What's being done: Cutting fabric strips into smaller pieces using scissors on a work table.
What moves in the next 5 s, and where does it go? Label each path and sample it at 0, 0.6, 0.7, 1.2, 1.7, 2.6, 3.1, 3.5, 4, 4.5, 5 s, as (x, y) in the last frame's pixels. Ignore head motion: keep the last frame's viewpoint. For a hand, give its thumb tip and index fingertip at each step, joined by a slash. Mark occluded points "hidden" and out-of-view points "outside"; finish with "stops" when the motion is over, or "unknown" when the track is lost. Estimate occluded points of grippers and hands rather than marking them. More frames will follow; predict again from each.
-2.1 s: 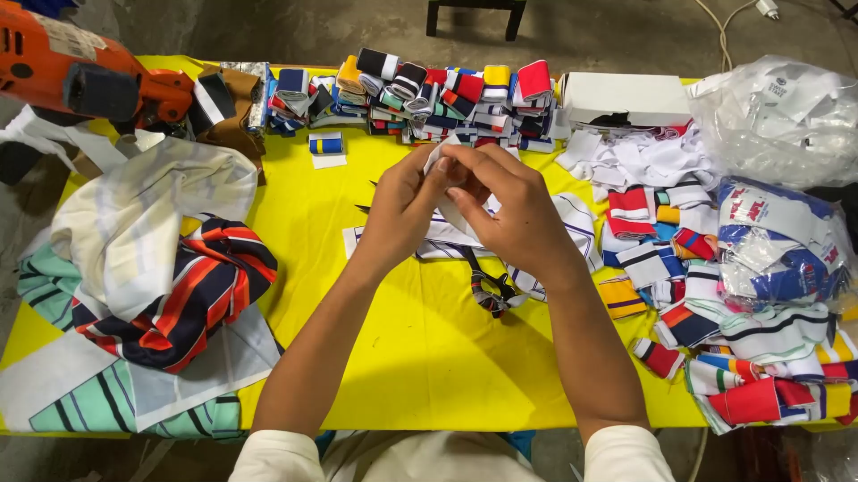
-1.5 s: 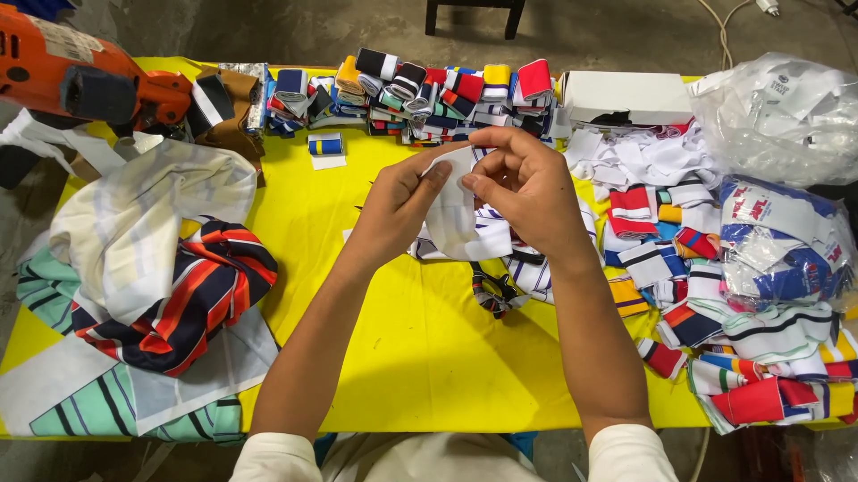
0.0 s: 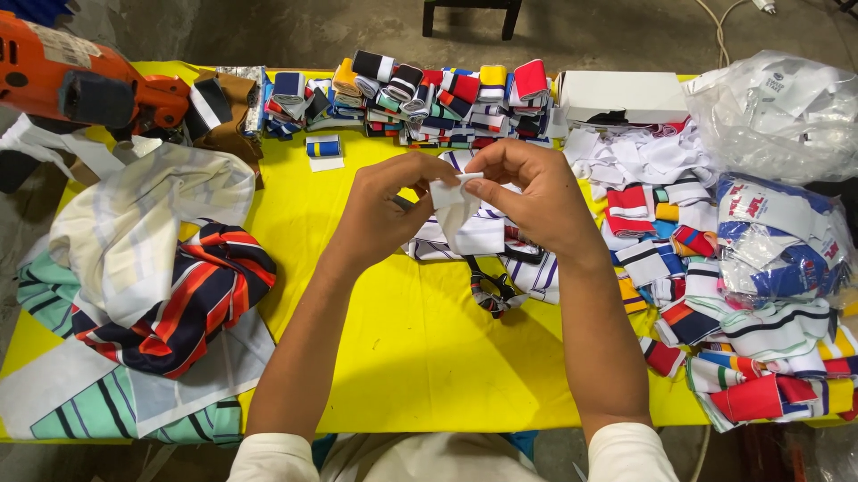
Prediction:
white fabric strip with purple stripes: (460, 208) (456, 207) (454, 207) (455, 204) (457, 192) (456, 199) (448, 190) (452, 189) (458, 203) (450, 195) (441, 179)
left hand: (442, 200)/(458, 175) (441, 192)/(450, 180) (441, 192)/(451, 178) (444, 190)/(448, 176) (448, 189)/(448, 164) (442, 185)/(453, 161) (444, 179)/(440, 157) (449, 180)/(447, 157) (440, 188)/(453, 167) (448, 176)/(449, 157) (434, 169)/(436, 150)
right hand: (470, 186)/(464, 170) (464, 190)/(457, 169) (465, 186)/(453, 176) (464, 184)/(455, 172) (471, 177)/(460, 160) (466, 179)/(464, 164) (453, 180)/(450, 160) (460, 175)/(453, 154) (493, 157)/(468, 157) (458, 174)/(461, 142) (459, 175)/(446, 154)

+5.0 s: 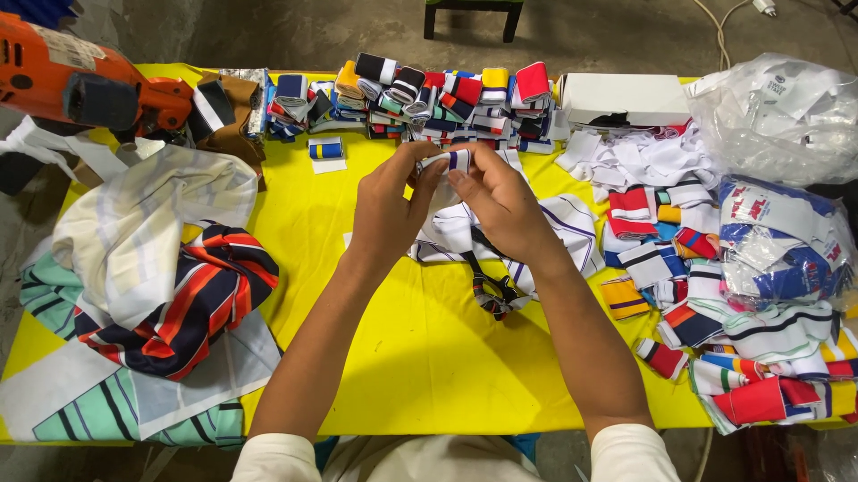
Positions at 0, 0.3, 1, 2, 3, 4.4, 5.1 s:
white fabric strip with purple stripes: (444, 181) (450, 184) (447, 184) (459, 202) (446, 186) (451, 191) (455, 173)
left hand: (437, 171)/(439, 152) (455, 176)/(452, 157) (443, 164)/(440, 149) (421, 177)/(448, 169) (446, 170)/(441, 145) (443, 173)/(449, 157) (476, 188)/(447, 113)
right hand: (462, 177)/(448, 156) (460, 171)/(453, 155) (455, 174)/(451, 153) (498, 159)/(470, 161) (455, 176)/(452, 161) (465, 172)/(460, 148) (469, 167)/(465, 153)

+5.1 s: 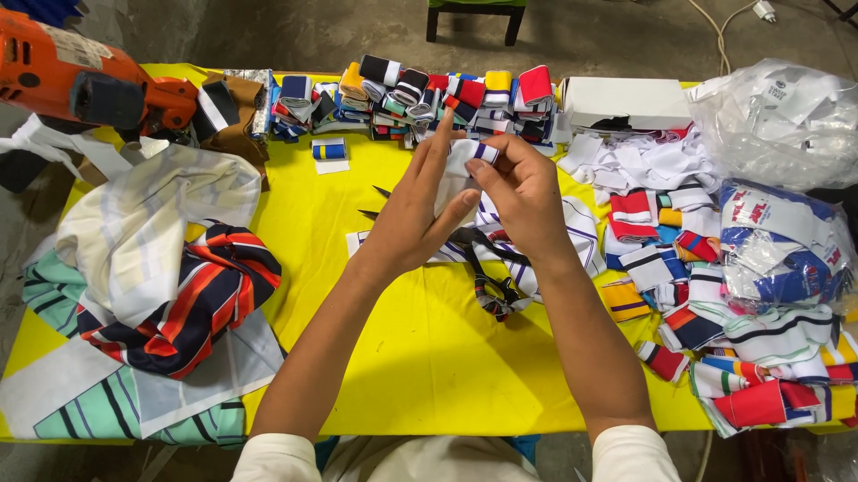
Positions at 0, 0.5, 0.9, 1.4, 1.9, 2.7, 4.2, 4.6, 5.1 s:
white fabric strip with purple stripes: (460, 174) (453, 188) (432, 174) (278, 185) (274, 171) (457, 168) (458, 167) (444, 161) (458, 166)
left hand: (481, 189)/(453, 114) (447, 170)/(445, 149) (411, 151)/(414, 140) (130, 112)/(132, 103) (56, 147)/(54, 135) (452, 114)/(446, 113) (451, 115)/(463, 122) (443, 111)/(448, 111) (462, 122)/(470, 115)
right hand: (474, 168)/(470, 154) (469, 173)/(468, 157) (426, 219)/(412, 205) (420, 264)/(404, 254) (518, 203)/(531, 226) (463, 127)/(464, 117) (478, 128)/(479, 108) (462, 121)/(460, 110) (478, 112)/(470, 69)

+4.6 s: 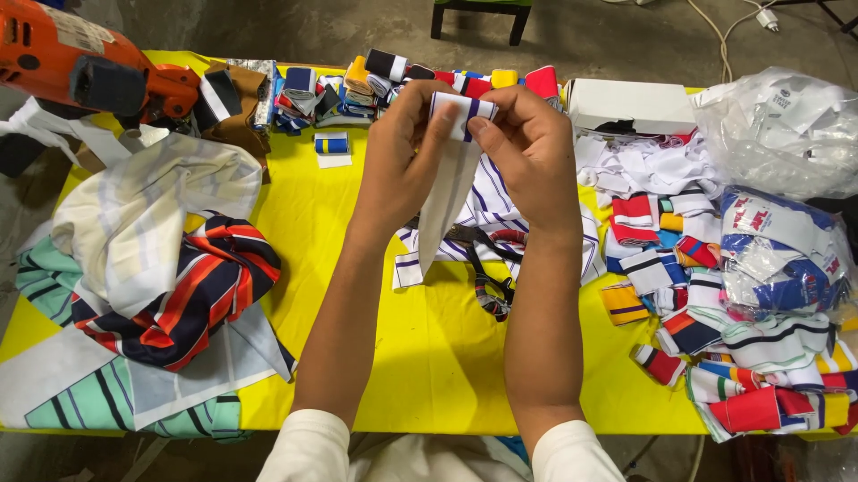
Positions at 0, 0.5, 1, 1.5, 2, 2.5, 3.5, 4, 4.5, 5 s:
left hand: (455, 108)/(459, 108) (473, 120)/(481, 112) (460, 111)/(458, 100) (458, 112)/(452, 110) (442, 122)/(450, 120) (468, 118)/(460, 141) (470, 134)/(471, 101) (452, 106)/(483, 117) (463, 112)/(466, 112) (464, 113)/(465, 107)
right hand: (472, 118)/(470, 107) (491, 110)/(482, 65) (465, 123)/(461, 102) (468, 113)/(465, 105) (486, 140)/(477, 125) (490, 124)/(487, 109) (487, 127)/(482, 109) (504, 108)/(490, 111) (491, 97)/(490, 66) (464, 123)/(458, 109)

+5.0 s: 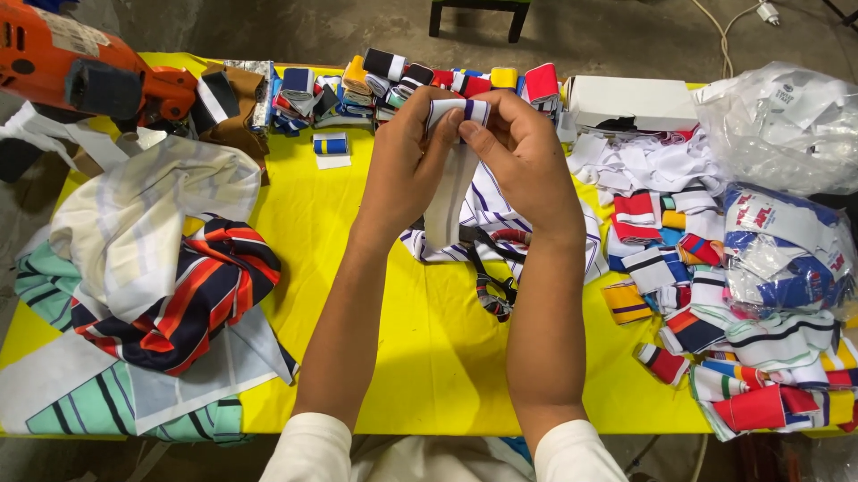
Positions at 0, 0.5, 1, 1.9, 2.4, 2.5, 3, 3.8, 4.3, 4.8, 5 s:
white fabric strip with purple stripes: (454, 150) (464, 149) (462, 152) (470, 167) (459, 140) (470, 131) (450, 131) (264, 130) (423, 124) (473, 133) (472, 139)
left hand: (463, 113)/(465, 107) (470, 134)/(465, 111) (468, 129)/(463, 108) (429, 135)/(469, 134) (454, 110)/(451, 106) (466, 121)/(465, 117) (445, 107)/(444, 90) (152, 107)/(146, 93) (413, 94)/(412, 81) (464, 123)/(458, 113) (461, 117)/(456, 105)
right hand: (464, 123)/(458, 109) (482, 122)/(476, 111) (474, 132)/(473, 111) (518, 125)/(494, 121) (533, 99)/(526, 41) (516, 104)/(502, 40) (456, 109)/(449, 68) (410, 202)/(408, 211) (467, 124)/(470, 82) (498, 112)/(498, 96) (488, 122)/(494, 100)

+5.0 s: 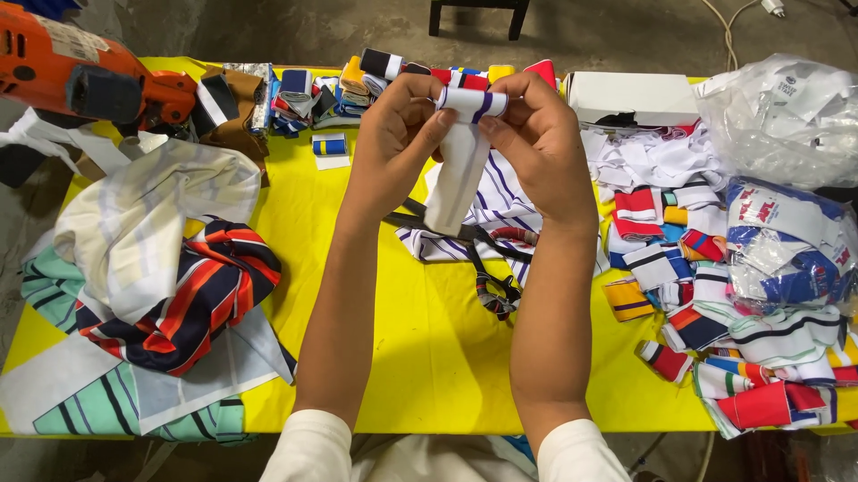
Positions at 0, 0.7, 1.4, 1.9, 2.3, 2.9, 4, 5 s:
white fabric strip with purple stripes: (464, 137) (463, 126) (462, 114) (457, 129) (450, 134) (442, 122) (456, 121) (458, 115)
left hand: (453, 115)/(447, 103) (457, 114)/(458, 48) (448, 109)/(444, 108) (441, 119)/(440, 107) (432, 107)/(442, 94) (444, 115)/(441, 101) (450, 108)/(444, 93) (455, 120)/(455, 99)
right hand: (480, 119)/(485, 97) (478, 103)/(487, 93) (460, 101)/(458, 82) (479, 112)/(479, 98) (461, 110)/(473, 95) (441, 110)/(433, 83) (460, 112)/(460, 90) (465, 108)/(464, 94)

